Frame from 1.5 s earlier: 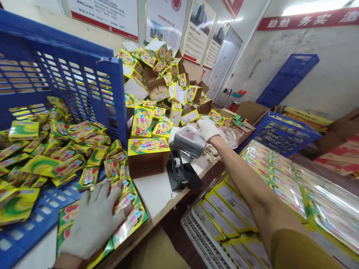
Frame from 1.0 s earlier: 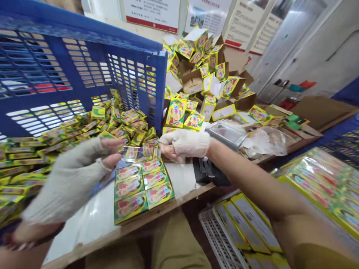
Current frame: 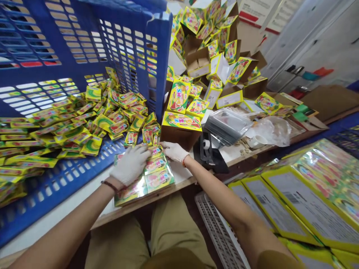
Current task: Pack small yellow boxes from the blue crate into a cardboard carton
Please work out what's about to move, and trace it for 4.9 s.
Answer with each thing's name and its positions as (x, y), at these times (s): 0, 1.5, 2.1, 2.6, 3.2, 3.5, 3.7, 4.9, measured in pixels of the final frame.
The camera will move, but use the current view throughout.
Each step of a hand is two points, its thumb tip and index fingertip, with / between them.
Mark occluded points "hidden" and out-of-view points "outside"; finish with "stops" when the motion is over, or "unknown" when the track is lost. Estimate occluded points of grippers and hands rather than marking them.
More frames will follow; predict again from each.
filled yellow display carton: (145, 179) (145, 179) (145, 179) (145, 179) (141, 172) stops
clear plastic lid: (145, 176) (144, 170) (144, 170) (144, 170) (141, 169) (143, 171) stops
strip of clear tape: hidden (214, 160) (174, 158) (167, 157) hidden hidden hidden hidden
strip of clear tape: hidden hidden hidden hidden hidden hidden (211, 157) (138, 202)
left hand: (145, 158)/(150, 155) (171, 168)/(167, 150) (172, 172)/(167, 151) (165, 160)/(166, 152) (146, 188)/(154, 172) (129, 201)/(147, 192) (129, 199)/(144, 194) (125, 203)/(134, 201)
right hand: (163, 152)/(156, 147) (217, 167)/(217, 173) (176, 163)/(182, 164) (172, 163)/(175, 162) (160, 185)/(157, 168) (205, 163)/(202, 158) (214, 157)/(218, 166) (144, 203)/(146, 205)

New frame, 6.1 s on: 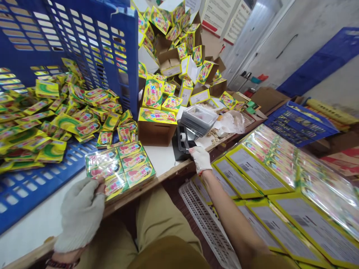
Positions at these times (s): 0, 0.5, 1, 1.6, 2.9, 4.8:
filled yellow display carton: (120, 171) (120, 171) (120, 171) (120, 171) (109, 182) (304, 139)
clear plastic lid: (120, 168) (120, 168) (120, 168) (120, 168) (108, 177) (315, 129)
strip of clear tape: (187, 146) (187, 156) (161, 179) (81, 196) hidden hidden
left hand: (103, 185)/(104, 185) (95, 187)/(91, 182) (90, 194)/(95, 201) (90, 203)/(72, 199) unknown
right hand: (190, 150)/(189, 153) (186, 160)/(188, 165) (168, 183)/(170, 187) (85, 180)/(81, 181) (127, 163)/(130, 165) (178, 123)/(176, 111)

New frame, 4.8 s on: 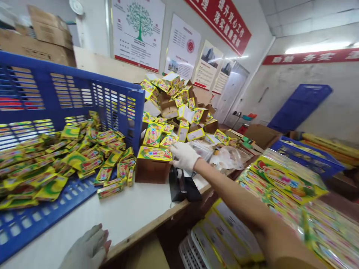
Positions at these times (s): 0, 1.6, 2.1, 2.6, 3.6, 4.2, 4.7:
open cardboard carton with yellow sides: (154, 164) (113, 218) stops
bunch of small yellow boxes: hidden hidden (113, 172) (101, 163) (89, 211) (105, 212) (104, 207)
right hand: (173, 160)/(171, 149) (144, 212)/(143, 209) (122, 169)/(116, 165) (133, 159)/(134, 154) (98, 216)/(104, 203) (138, 194)/(126, 197) (110, 220)/(114, 204)

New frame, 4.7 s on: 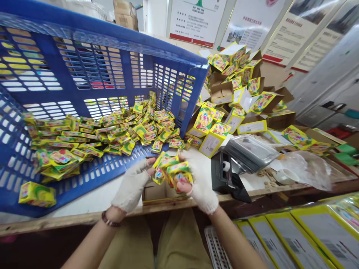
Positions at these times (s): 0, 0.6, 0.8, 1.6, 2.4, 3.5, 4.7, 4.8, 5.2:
bunch of small yellow boxes: (172, 171) (163, 183) (162, 169) (162, 177) (156, 194) (157, 192) stops
bunch of small yellow boxes: hidden hidden hidden hidden hidden (152, 163) (165, 149) (160, 150) (148, 150)
left hand: (158, 167)/(156, 160) (150, 166)/(148, 161) (160, 177)/(152, 157) (152, 177)/(147, 161) unknown
right hand: (173, 182)/(173, 170) (168, 189)/(161, 176) (160, 182)/(158, 168) (162, 180)/(160, 164) (155, 190)/(159, 190) (152, 161)/(154, 161) (168, 149)/(166, 147) (165, 149)/(161, 149) (149, 151)/(147, 148)

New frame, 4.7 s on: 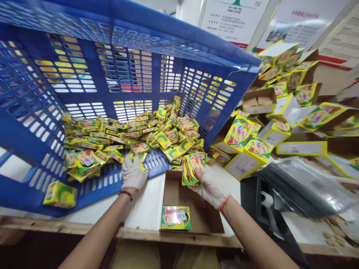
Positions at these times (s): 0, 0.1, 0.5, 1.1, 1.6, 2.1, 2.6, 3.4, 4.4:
bunch of small yellow boxes: (192, 169) (187, 170) (174, 170) (184, 190) (183, 207) (178, 196) (175, 198) stops
bunch of small yellow boxes: hidden hidden hidden hidden hidden hidden hidden (181, 159) (199, 162)
left hand: (146, 166)/(135, 153) (138, 166)/(129, 157) (156, 166)/(162, 162) (173, 184)/(171, 173) (179, 200)/(171, 183) (181, 231)/(183, 225) (159, 178)/(163, 178) (175, 148)/(173, 148) (180, 153)/(176, 150)
right hand: (195, 169)/(191, 162) (192, 169)/(186, 164) (175, 171)/(171, 163) (189, 194)/(185, 178) (178, 232)/(177, 195) (179, 191)/(176, 188) (175, 193)/(177, 198) (187, 164)/(182, 159) (206, 150)/(193, 152)

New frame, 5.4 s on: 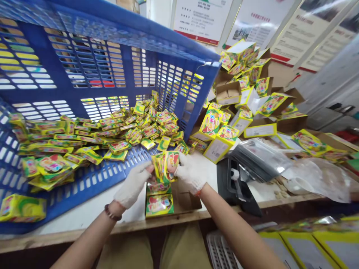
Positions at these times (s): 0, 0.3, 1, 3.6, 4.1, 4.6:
bunch of small yellow boxes: (166, 167) (155, 194) (164, 194) (160, 172) stops
left hand: (155, 164)/(157, 166) (144, 181)/(143, 169) (157, 192)/(153, 177) (152, 171)/(150, 165) (150, 168)/(151, 163) (157, 162)/(156, 159)
right hand: (165, 166)/(167, 158) (158, 201)/(155, 186) (168, 208)/(162, 178) (163, 172)/(166, 171) (161, 186)/(169, 170) (151, 202)/(156, 178)

